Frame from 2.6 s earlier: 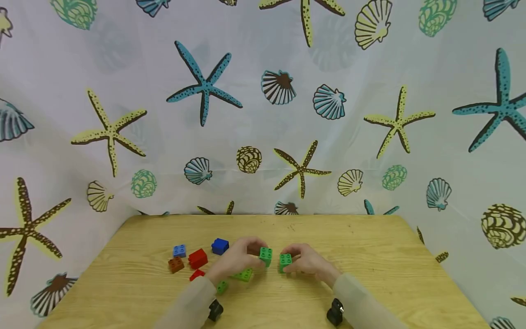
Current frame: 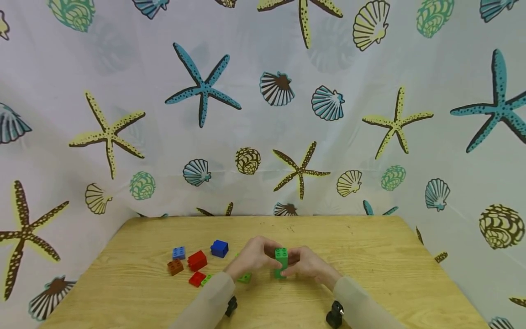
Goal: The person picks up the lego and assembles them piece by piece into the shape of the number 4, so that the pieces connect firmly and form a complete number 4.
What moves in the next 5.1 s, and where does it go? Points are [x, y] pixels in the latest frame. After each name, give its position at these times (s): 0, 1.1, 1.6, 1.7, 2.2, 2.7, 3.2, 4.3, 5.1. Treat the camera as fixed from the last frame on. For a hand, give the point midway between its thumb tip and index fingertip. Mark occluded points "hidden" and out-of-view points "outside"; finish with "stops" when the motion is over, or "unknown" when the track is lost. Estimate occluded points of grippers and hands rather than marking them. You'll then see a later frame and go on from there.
long lime green plate: [245, 278] [245, 278] [245, 278] [245, 278] [245, 278] [240, 274] [240, 275] [249, 254] [255, 243]
left hand: [269, 249] [267, 245] [258, 244] [254, 244] [236, 255] [231, 262] [231, 264] [240, 247] [246, 235]
right hand: [265, 255] [263, 245] stops

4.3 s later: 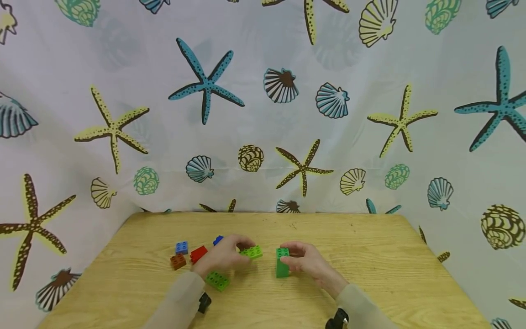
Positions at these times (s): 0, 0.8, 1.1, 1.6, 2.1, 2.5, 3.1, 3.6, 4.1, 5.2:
long lime green plate: [251, 253] [257, 242] [262, 243] [272, 245] [276, 250] stops
left hand: [242, 245] [248, 232] [253, 233] [263, 235] [267, 238] [267, 238] [268, 240] stops

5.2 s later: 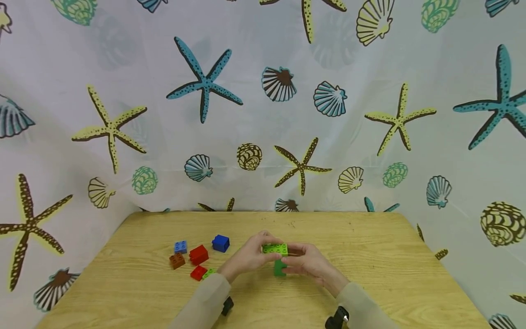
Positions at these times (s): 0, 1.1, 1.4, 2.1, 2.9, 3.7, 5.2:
long lime green plate: [209, 273] [209, 273] [209, 273] [209, 273] [209, 273] [219, 281] [239, 253]
left hand: [269, 240] [265, 240] [260, 240] [240, 242] [218, 260] [215, 268] [237, 240]

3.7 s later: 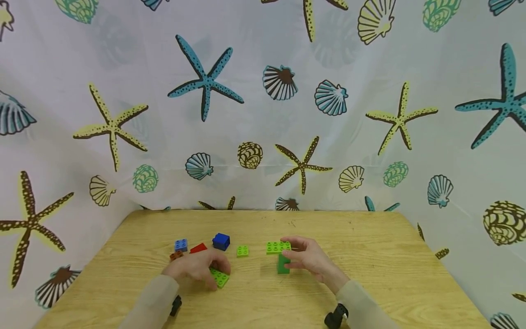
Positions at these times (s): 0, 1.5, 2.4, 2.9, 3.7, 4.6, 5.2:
long lime green plate: [219, 277] [240, 248] [258, 244] [265, 244] stops
left hand: [215, 267] [237, 239] [256, 233] [262, 235] stops

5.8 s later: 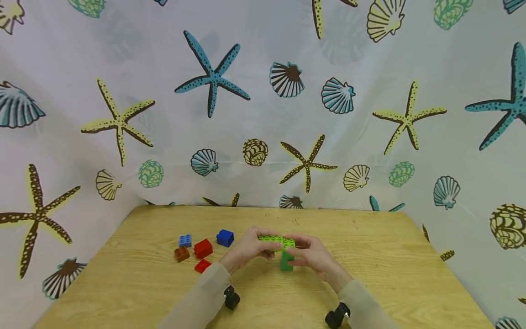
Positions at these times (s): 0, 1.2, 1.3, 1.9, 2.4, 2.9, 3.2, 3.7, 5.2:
flat red square plate: [202, 266] [202, 266] [202, 266] [202, 266] [202, 266] [202, 266] [204, 266] [206, 267] [237, 242]
left hand: [267, 232] [261, 228] [258, 224] [239, 224] [222, 242] [206, 253] [203, 257] [203, 259] [232, 234]

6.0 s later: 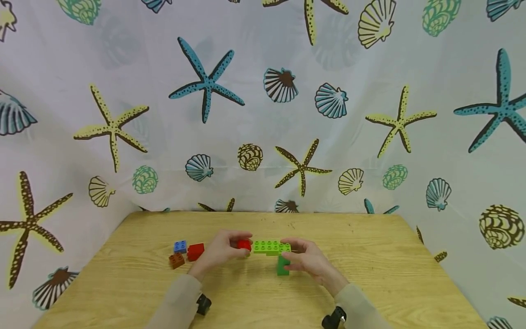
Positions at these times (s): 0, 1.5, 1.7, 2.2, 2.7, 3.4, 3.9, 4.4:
flat red square plate: [244, 245] hidden hidden [262, 257] stops
left hand: [240, 236] [253, 240] [253, 240] [253, 236] [253, 237] [250, 234] stops

